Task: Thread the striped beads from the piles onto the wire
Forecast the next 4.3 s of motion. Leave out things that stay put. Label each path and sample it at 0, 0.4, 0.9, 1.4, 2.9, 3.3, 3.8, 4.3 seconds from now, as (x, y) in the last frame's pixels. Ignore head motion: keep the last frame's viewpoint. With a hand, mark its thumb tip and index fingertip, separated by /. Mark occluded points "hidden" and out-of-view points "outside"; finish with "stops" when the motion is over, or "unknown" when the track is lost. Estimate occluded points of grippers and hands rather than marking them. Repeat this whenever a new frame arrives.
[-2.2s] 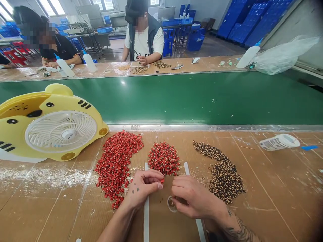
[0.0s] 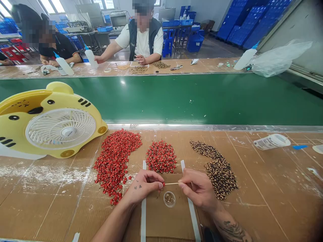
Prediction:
thin wooden toothpick: (173, 184) (172, 183) (170, 196) stops
small red bead: (164, 184) (163, 184) (162, 182) (162, 180) (161, 178) (160, 180) hidden hidden
left hand: (165, 185)/(164, 184) (164, 185)/(163, 183) (163, 182)/(161, 181) (162, 182)/(161, 180) (160, 180)/(162, 181) (159, 182)/(161, 184) (165, 163)/(169, 164) (133, 184)/(138, 184)
right hand: (181, 182)/(181, 189) (179, 180)/(183, 189) (180, 181)/(186, 187) (200, 174)/(197, 178) (163, 179)/(162, 180) (161, 180)/(161, 183) (187, 163)/(183, 165) (174, 195)/(172, 196)

